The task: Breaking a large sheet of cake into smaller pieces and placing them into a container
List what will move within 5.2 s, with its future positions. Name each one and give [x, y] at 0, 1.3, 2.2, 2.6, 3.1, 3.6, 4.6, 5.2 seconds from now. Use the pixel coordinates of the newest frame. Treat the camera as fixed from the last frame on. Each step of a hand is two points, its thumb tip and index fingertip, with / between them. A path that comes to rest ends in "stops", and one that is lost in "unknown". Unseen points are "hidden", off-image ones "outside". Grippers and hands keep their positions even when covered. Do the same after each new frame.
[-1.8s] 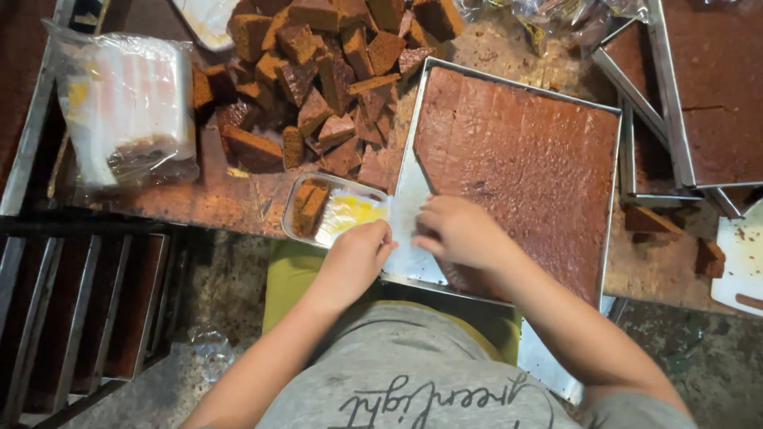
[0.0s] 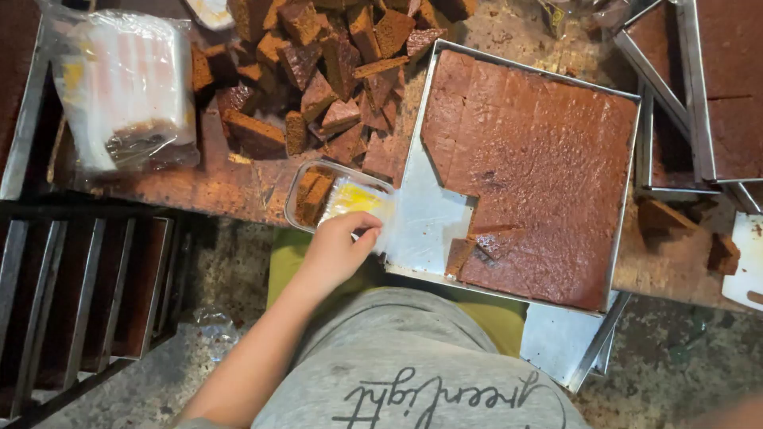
triangular cake piece: [460, 256] [460, 256] [457, 168] hidden hidden hidden hidden hidden
triangular cake piece: hidden hidden hidden [467, 149] [472, 198] [404, 219] hidden hidden
triangular cake piece: hidden hidden hidden hidden [467, 163] [467, 163] [404, 202] hidden
left hand: [377, 231]/[381, 226] [384, 241]/[381, 226] [392, 238]/[416, 221] [382, 229]/[377, 223] [374, 221]/[349, 196] [375, 223]/[401, 190] [378, 221]/[398, 189] [382, 236]/[382, 231]
right hand: [726, 243]/[730, 224] [514, 211]/[525, 186] [480, 207]/[484, 167] [477, 164]/[489, 137] [488, 200]/[493, 189] [428, 249]/[411, 213] [442, 230]/[414, 194] [453, 183]/[462, 170]

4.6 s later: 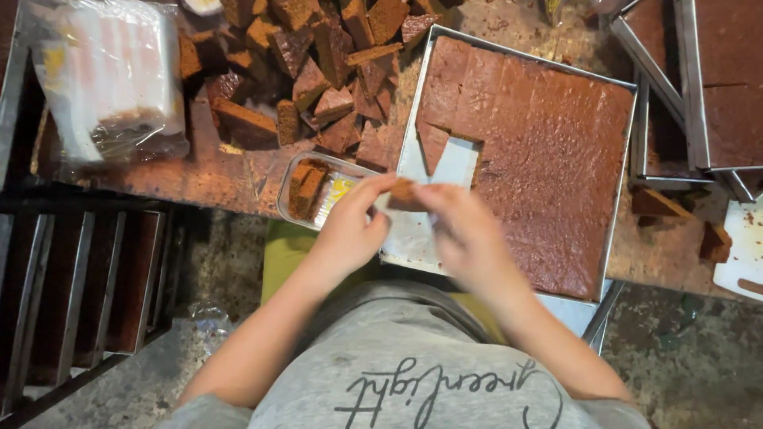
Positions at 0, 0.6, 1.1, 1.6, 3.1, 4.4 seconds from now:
triangular cake piece: hidden hidden [523, 176] [472, 179] hidden hidden
triangular cake piece: hidden hidden [521, 207] hidden [412, 228] hidden
left hand: [378, 214]/[398, 182] [381, 229]/[381, 225] [365, 226]/[373, 214] [375, 237]/[394, 199] [396, 226]/[415, 193] [383, 218]/[382, 221]
right hand: [443, 223]/[415, 187] [453, 176]/[462, 163] [527, 163]/[554, 154] [499, 219]/[502, 193] [428, 251]/[404, 218] [758, 293]/[720, 264]

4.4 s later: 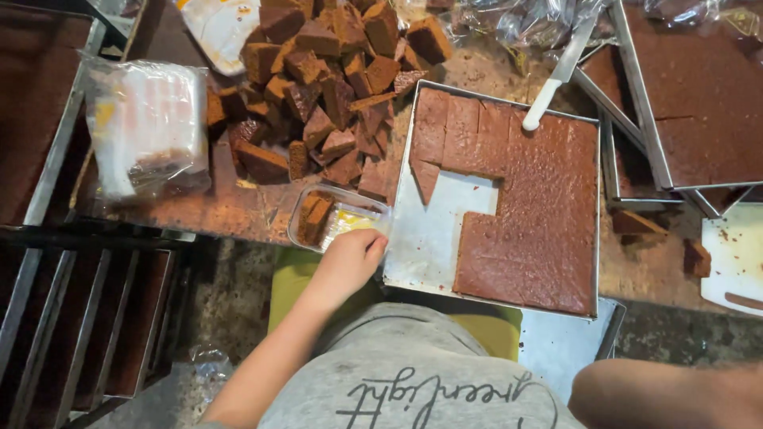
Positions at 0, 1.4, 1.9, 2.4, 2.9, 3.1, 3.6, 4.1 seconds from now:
triangular cake piece: hidden hidden [424, 263] [422, 236] [427, 227] hidden hidden hidden
triangular cake piece: hidden hidden hidden hidden hidden [474, 269] [442, 251] [461, 226]
left hand: [385, 241]/[384, 245] [441, 272]/[462, 254] [385, 241]/[385, 238] [378, 239]/[398, 226] [436, 287]/[459, 282] [395, 249]/[379, 220] [390, 260]/[387, 246] [374, 272]/[381, 267]
right hand: [713, 283]/[680, 261] [437, 250]/[431, 247] [418, 276]/[415, 233] [441, 253]/[436, 230] [462, 243]/[446, 221] [544, 198]/[562, 165] [458, 259]/[461, 250] [467, 242]/[476, 228]

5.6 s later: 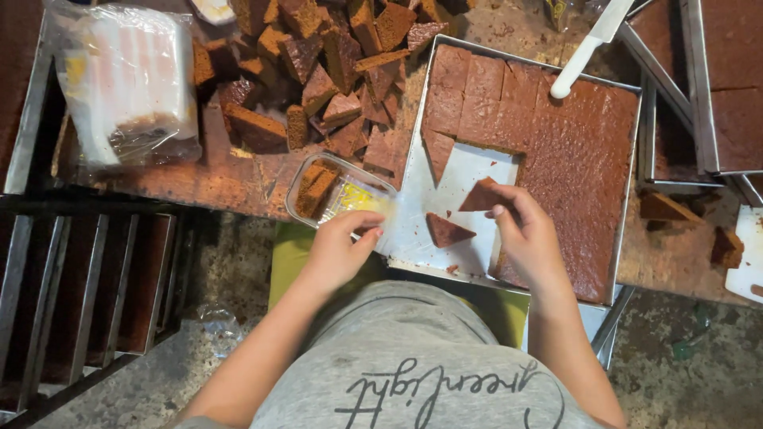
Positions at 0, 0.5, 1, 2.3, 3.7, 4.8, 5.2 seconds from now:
triangular cake piece: [447, 230] hidden hidden [472, 209] hidden hidden hidden
triangular cake piece: [483, 197] [441, 232] [438, 208] hidden hidden hidden hidden
triangular cake piece: hidden hidden hidden hidden [456, 223] [452, 244] hidden
left hand: [379, 232]/[384, 219] [413, 233]/[439, 200] [438, 255]/[469, 237] [451, 282]/[482, 264] [394, 240]/[387, 211] [425, 238]/[454, 203] [438, 248]/[454, 240]
right hand: [498, 206]/[489, 184] [438, 241]/[428, 224] [465, 222]/[476, 210] [474, 224]/[467, 199] [470, 251]/[467, 206] [461, 254]/[441, 238] [505, 229]/[492, 194]

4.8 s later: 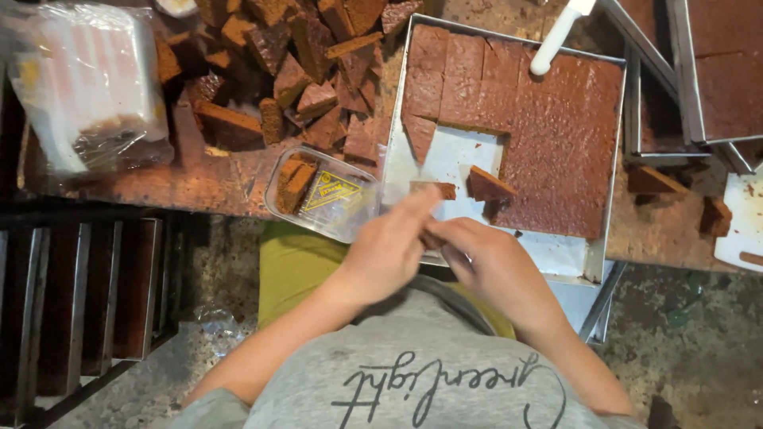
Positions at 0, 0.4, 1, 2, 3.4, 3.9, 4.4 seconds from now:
white-handled knife: [566, 21] [566, 21] [583, 29] [623, 217] stops
triangular cake piece: [434, 191] [434, 191] [434, 191] [434, 191] [442, 200] [397, 227] hidden
clear wrapper with yellow print: hidden hidden [349, 203] [323, 186] [354, 210] [355, 181] hidden
left hand: [409, 234]/[436, 197] [423, 243]/[439, 234] [373, 223]/[337, 187] [319, 202]/[290, 168] [354, 222]/[351, 215] [375, 233]/[392, 190] [373, 229]/[368, 224]
right hand: [446, 248]/[425, 233] [490, 220]/[475, 186] [574, 73]/[590, 55] [545, 201]/[555, 188] [441, 209]/[446, 187] [400, 235]/[394, 205] [434, 234]/[427, 197]

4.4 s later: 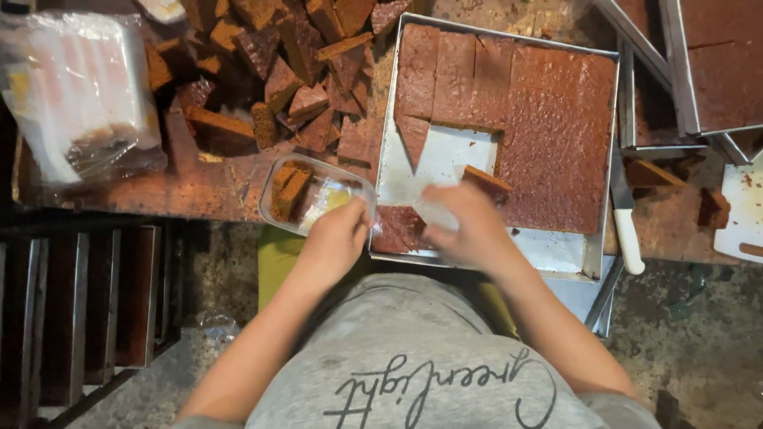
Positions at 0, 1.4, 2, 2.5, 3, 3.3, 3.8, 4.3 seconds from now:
triangular cake piece: hidden [432, 158] [432, 158] [451, 145] hidden hidden hidden hidden
triangular cake piece: [384, 237] [384, 237] [384, 237] [384, 237] [384, 237] [384, 237] [405, 208] [372, 223]
left hand: [368, 228]/[363, 223] [381, 235]/[404, 199] [375, 214]/[337, 188] [356, 219]/[360, 208] [417, 238]/[437, 215] [362, 229]/[366, 219] [353, 221]/[350, 215] [358, 233]/[377, 197]
right hand: [430, 231]/[421, 193] [414, 246]/[396, 221] [527, 165]/[576, 125] [451, 152]/[465, 127] [434, 225]/[423, 212] [412, 214]/[414, 181] [421, 229]/[403, 212] [388, 240]/[376, 216]

